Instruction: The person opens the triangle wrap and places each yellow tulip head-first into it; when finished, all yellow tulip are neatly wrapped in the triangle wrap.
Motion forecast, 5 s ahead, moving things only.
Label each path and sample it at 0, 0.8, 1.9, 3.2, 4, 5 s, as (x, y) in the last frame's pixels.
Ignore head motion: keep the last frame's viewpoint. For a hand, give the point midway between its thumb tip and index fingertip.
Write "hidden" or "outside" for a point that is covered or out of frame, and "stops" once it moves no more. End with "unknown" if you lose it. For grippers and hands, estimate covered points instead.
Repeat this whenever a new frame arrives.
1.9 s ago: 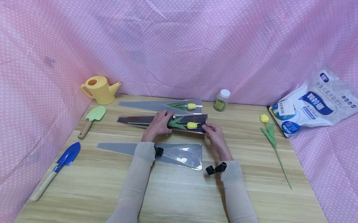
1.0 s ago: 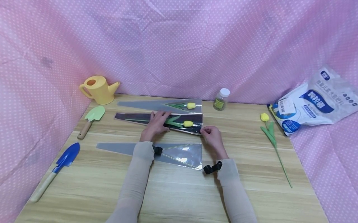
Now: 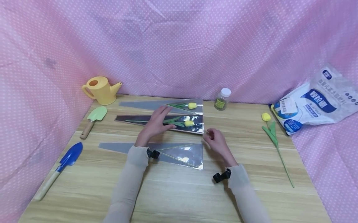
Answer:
left hand: (172, 117) (179, 150) (182, 166) unknown
right hand: (205, 134) (203, 155) (201, 156) (200, 139) (199, 134) (197, 135)

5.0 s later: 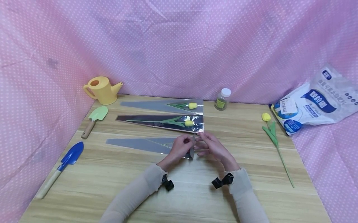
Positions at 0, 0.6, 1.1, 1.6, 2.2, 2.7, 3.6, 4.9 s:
right hand: (197, 135) (198, 139) (199, 136) (199, 136) (199, 134) (197, 137) (198, 137) (204, 146)

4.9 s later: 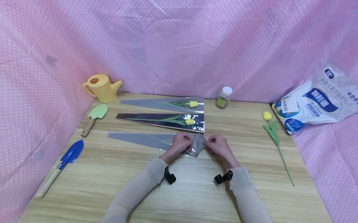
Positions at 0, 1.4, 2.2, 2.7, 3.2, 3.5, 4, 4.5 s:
yellow tulip with green stem: (276, 139) (276, 139) (276, 139) (276, 139) (278, 140) (277, 140) (277, 138) (268, 134)
right hand: (205, 145) (249, 133) (283, 145) (282, 154) (283, 154) (284, 154) (281, 152) (272, 147)

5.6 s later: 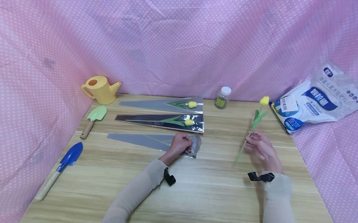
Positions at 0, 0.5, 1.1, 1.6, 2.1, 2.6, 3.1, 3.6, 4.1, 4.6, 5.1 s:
yellow tulip with green stem: (253, 126) (250, 126) (251, 131) (254, 133) (252, 134) (249, 135) (249, 135) (244, 136) (240, 136) (229, 135) (222, 137)
left hand: (191, 144) (191, 145) (191, 145) (191, 144) (191, 144) (191, 144) (192, 143) (198, 139) stops
right hand: (248, 137) (241, 135) (237, 134) (239, 133) (236, 134) (231, 136) (228, 136) (223, 136) (229, 133) (222, 134) (218, 135)

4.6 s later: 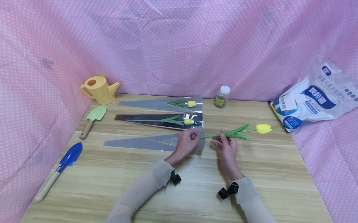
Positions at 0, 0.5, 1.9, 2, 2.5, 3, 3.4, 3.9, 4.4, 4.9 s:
yellow tulip with green stem: (228, 134) (222, 136) (207, 138) (206, 138) (204, 138) (200, 139) (196, 139) (195, 139) stops
right hand: (221, 133) (217, 134) (216, 136) (215, 136) (215, 137) (215, 137) (213, 138) (213, 137) (208, 138) (211, 138)

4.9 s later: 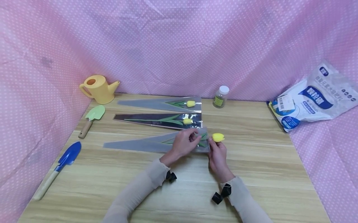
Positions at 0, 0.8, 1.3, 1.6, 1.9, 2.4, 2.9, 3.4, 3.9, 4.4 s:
silver-gray triangle wrap: (165, 142) (175, 138) (175, 138) (175, 138) (175, 138) (175, 136) stops
yellow tulip with green stem: (191, 139) (198, 137) (199, 137) (199, 137) (199, 137) (198, 135) (195, 135) (188, 136) (182, 135) (177, 135)
left hand: (199, 136) (175, 140) (172, 138) stops
right hand: (210, 137) (220, 134) (222, 133) (221, 133) (221, 133) (225, 131) (226, 130) (222, 131) (219, 132) (213, 134)

